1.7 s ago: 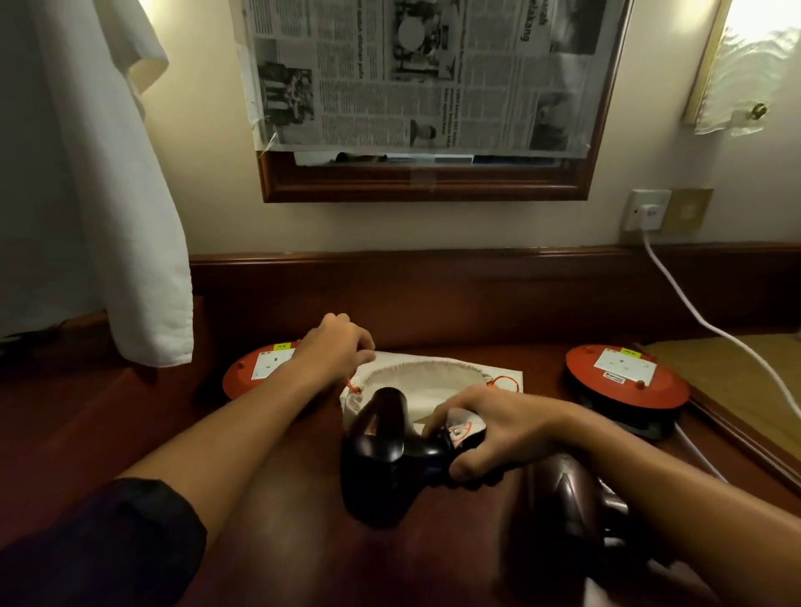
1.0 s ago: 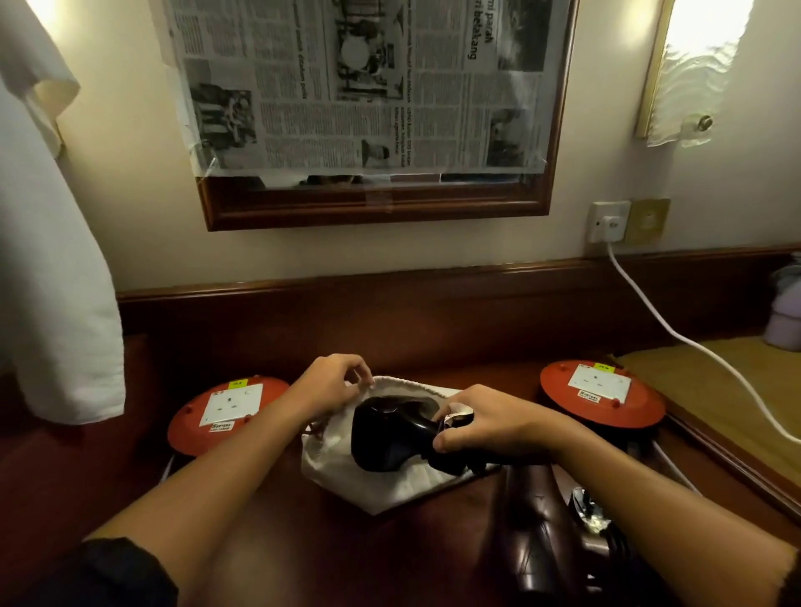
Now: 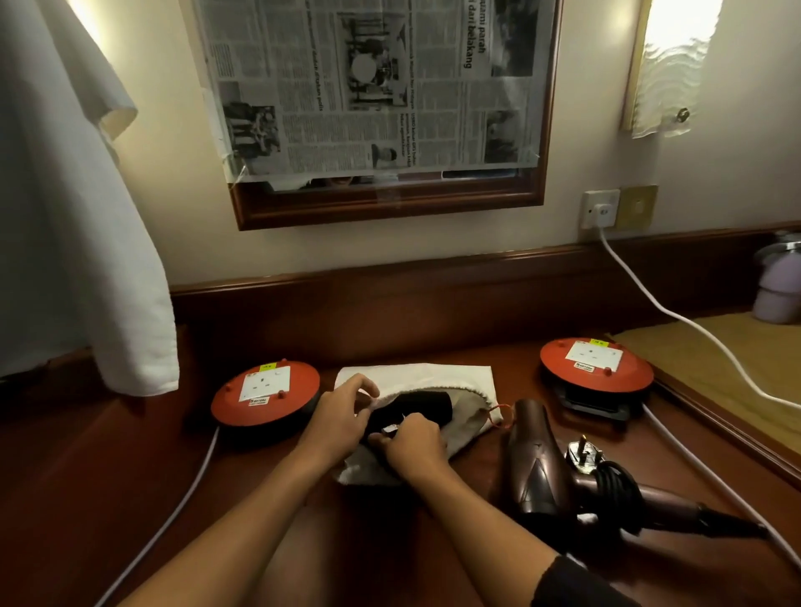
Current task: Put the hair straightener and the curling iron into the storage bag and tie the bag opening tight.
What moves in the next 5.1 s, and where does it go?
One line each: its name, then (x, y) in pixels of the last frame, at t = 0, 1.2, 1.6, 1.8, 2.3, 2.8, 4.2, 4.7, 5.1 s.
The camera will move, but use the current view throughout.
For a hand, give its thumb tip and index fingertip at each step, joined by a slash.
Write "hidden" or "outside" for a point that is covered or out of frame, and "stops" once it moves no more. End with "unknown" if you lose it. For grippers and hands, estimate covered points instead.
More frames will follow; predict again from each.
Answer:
white drawstring bag with orange cords: (419, 407) (405, 408) (402, 415) (409, 415) (411, 410) (424, 367) (420, 311) (422, 369) (409, 414)
black hair dryer: (407, 412) (402, 467) (391, 443) (398, 426) (420, 415) hidden hidden hidden hidden
left hand: (369, 406)/(378, 399) (365, 485)/(367, 472) (364, 479)/(360, 473) (361, 439)/(363, 437) (344, 376)/(352, 370) (329, 301)/(336, 311) (352, 254)/(336, 267) (352, 357)/(325, 370) (359, 459)/(327, 470)
right hand: (371, 431)/(393, 435) (426, 459)/(430, 444) (434, 432)/(440, 427) (434, 407)/(431, 393) (479, 436)/(462, 376) (482, 280)/(469, 283) (484, 235)/(460, 236) (511, 346)/(474, 348) (508, 421)/(484, 424)

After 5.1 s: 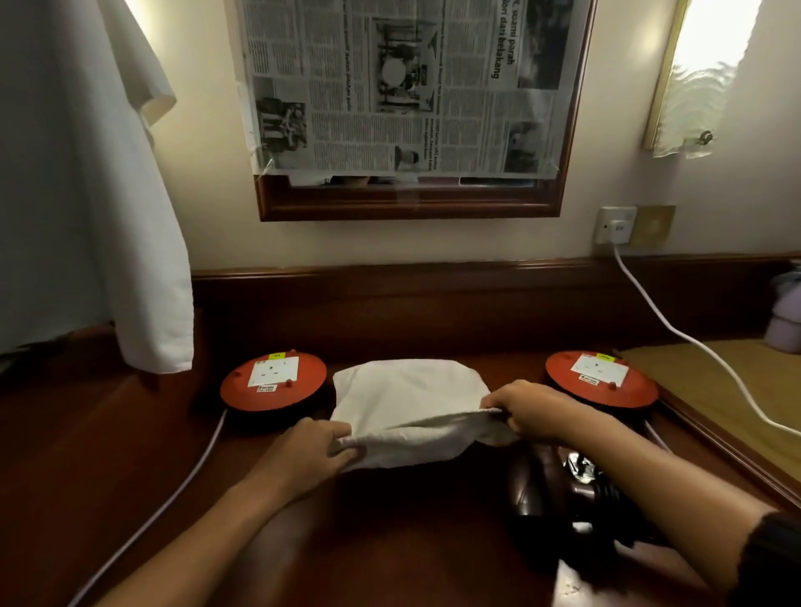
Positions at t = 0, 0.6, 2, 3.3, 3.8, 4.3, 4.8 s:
white drawstring bag with orange cords: (413, 411) (414, 443) (416, 443) (418, 449) (406, 439) (419, 433) (418, 420)
brown hair dryer with wrapped cord: (563, 501) (563, 501) (553, 480) (560, 429) (526, 455) (526, 458) (504, 446)
left hand: (361, 450)/(330, 458) (433, 439)/(434, 442) (427, 485)/(416, 472) (432, 418)/(433, 425) (445, 402)/(443, 409) (440, 406)/(435, 410) (447, 413)/(445, 414)
right hand: (510, 426)/(486, 427) (467, 424)/(491, 445) (586, 544)/(584, 492) (574, 424)/(553, 458) (543, 441)/(520, 467) (544, 446)/(528, 460) (511, 428)/(503, 448)

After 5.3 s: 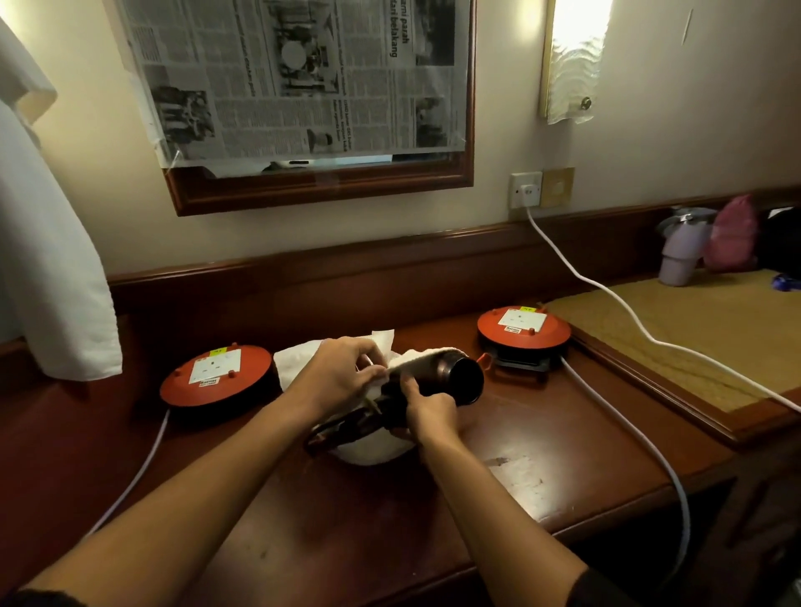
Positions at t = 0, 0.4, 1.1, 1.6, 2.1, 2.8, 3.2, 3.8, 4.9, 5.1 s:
white drawstring bag with orange cords: (363, 382) (356, 388) (356, 397) (373, 395) (362, 406) (363, 401) (359, 388) (349, 317) (351, 292) (351, 272)
brown hair dryer with wrapped cord: (407, 394) (415, 411) (418, 435) (418, 435) (418, 435) (418, 435) (376, 416) hidden hidden hidden
left hand: (386, 366)/(384, 370) (373, 388)/(373, 389) (351, 485)/(321, 453) (338, 462)/(319, 466) (308, 485)/(321, 464) (308, 476)/(309, 463) (300, 435)/(297, 426) (273, 240)/(259, 259) (276, 209)/(271, 225) (281, 210)/(275, 229)
right hand: (399, 374)/(400, 402) (400, 404)/(404, 434) (480, 439)/(454, 384) (480, 417)/(483, 412) (441, 429)/(446, 389) (444, 441)/(445, 377) (445, 405)/(449, 383) (437, 232)/(431, 238) (409, 193)/(404, 206) (414, 191)/(407, 202)

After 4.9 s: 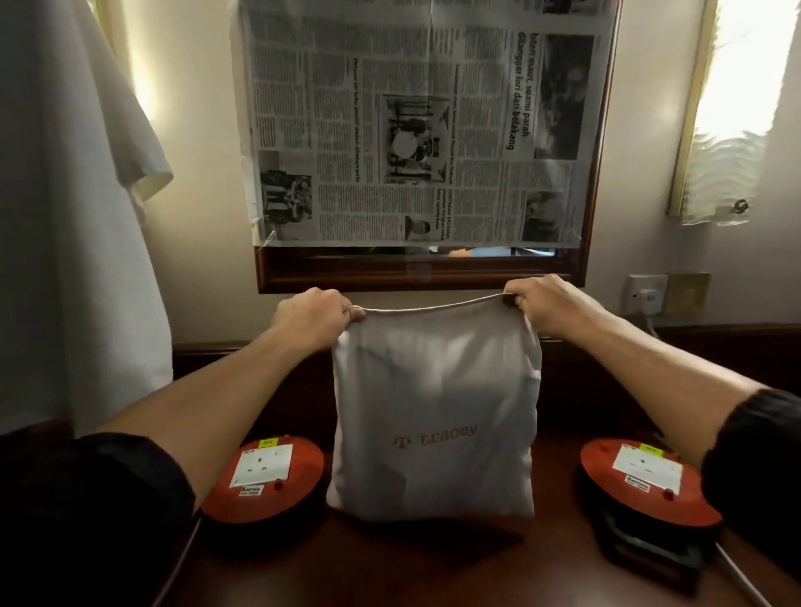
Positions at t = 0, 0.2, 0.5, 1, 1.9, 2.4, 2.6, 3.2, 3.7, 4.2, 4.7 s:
white drawstring bag with orange cords: (436, 413) (437, 384) (456, 419) (446, 525) (451, 578) (448, 584) (450, 585) (447, 572) (450, 574) (454, 579) (458, 589)
left hand: (364, 303)/(354, 318) (368, 304)/(357, 321) (374, 359)/(359, 381) (358, 536)/(349, 556) outside outside outside outside outside outside outside
right hand: (520, 299)/(514, 315) (526, 297)/(515, 308) (558, 367)/(545, 375) (582, 542)/(584, 547) outside outside outside outside outside outside outside

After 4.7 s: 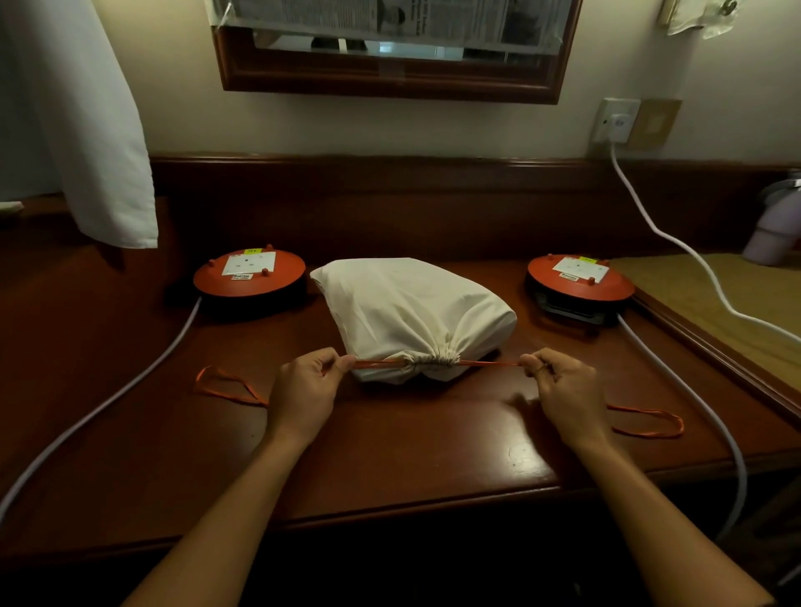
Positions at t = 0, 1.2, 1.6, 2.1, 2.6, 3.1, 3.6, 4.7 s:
white drawstring bag with orange cords: (413, 317) (417, 326) (419, 308) (420, 330) (418, 342) (418, 342) (414, 328) (392, 285)
left hand: (351, 355)/(338, 385) (339, 329)/(308, 348) (377, 199)/(355, 213) (403, 225)/(390, 239) (381, 217)/(386, 229) (386, 253)/(380, 241) (386, 298)/(377, 274) (352, 260)/(345, 239)
right hand: (526, 356)/(522, 372) (523, 327)/(550, 356) (467, 211)/(494, 235) (418, 228)/(436, 248) (430, 212)/(417, 223) (447, 262)/(443, 252) (440, 304)/(441, 284) (434, 272)/(448, 251)

